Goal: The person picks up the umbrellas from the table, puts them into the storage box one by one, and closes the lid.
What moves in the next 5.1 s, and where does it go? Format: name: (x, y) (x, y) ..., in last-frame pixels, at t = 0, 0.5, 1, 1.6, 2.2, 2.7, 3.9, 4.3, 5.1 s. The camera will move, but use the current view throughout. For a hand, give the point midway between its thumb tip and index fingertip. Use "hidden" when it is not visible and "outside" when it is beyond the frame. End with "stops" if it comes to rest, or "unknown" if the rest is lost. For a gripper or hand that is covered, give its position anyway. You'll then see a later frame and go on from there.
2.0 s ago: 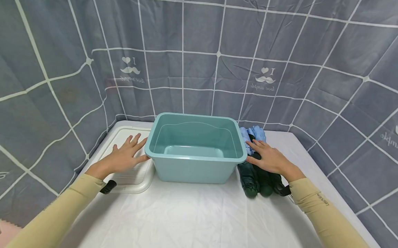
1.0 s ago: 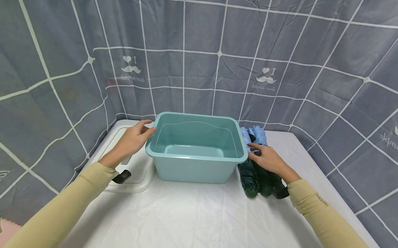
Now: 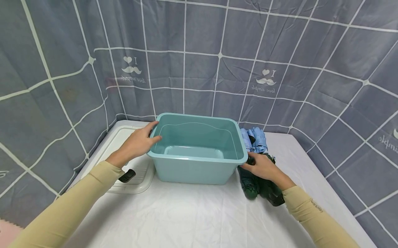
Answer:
dark green folded umbrella: (248, 177) (248, 177) (248, 178) (247, 178) (247, 178) (247, 177) (253, 166) (257, 159) (261, 137)
right hand: (239, 159) (239, 163) (239, 164) (237, 165) (238, 169) (239, 168) (247, 154) (251, 145) (256, 125)

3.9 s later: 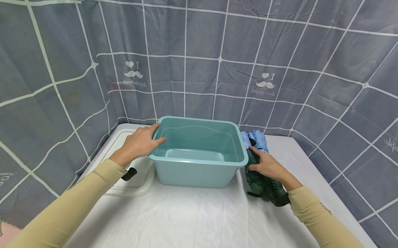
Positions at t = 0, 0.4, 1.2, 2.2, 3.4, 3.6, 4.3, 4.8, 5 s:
dark green folded umbrella: (253, 169) (257, 161) (261, 140) (241, 130) (205, 136) (201, 136) (190, 140) (182, 144) (181, 145)
right hand: (247, 156) (252, 147) (256, 127) (234, 116) (196, 123) (192, 124) (179, 131) (171, 135) (170, 137)

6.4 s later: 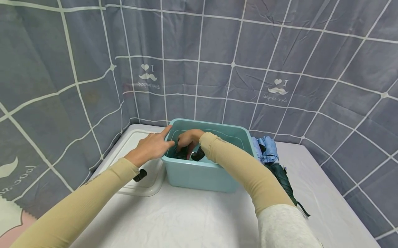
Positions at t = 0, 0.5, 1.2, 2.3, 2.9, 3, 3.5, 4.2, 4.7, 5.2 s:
right hand: (173, 150) (175, 152) (177, 146) (201, 143) (220, 141) (224, 141) (238, 139) (256, 142) (263, 150) (265, 161)

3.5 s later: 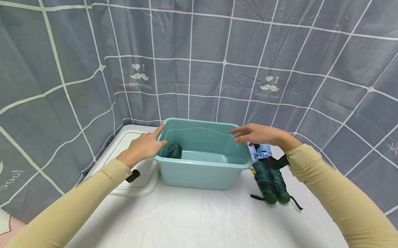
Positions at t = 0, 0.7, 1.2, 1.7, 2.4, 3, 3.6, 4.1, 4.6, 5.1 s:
right hand: (230, 137) (248, 139) (256, 147) (257, 157) (262, 168) (259, 172) (258, 173) stops

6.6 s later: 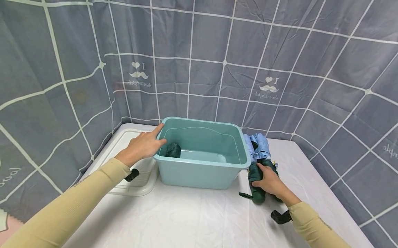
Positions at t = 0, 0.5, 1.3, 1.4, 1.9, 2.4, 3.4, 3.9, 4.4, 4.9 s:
dark green folded umbrella with yellow tag: (256, 181) (256, 179) (265, 166) (266, 164) (264, 149) (256, 137) (228, 130) (216, 134) (207, 138) (201, 142)
right hand: (253, 173) (253, 171) (261, 157) (261, 154) (260, 139) (251, 127) (224, 122) (210, 126) (200, 131) (193, 136)

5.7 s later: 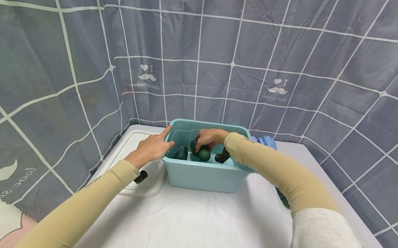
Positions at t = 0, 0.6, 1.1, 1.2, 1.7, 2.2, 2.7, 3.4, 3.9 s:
dark green folded umbrella with yellow tag: (200, 149) (197, 152) (195, 155) stops
right hand: (192, 145) (189, 150) (186, 153) (186, 152) (188, 152) (188, 152) (191, 148) (198, 145) (207, 141)

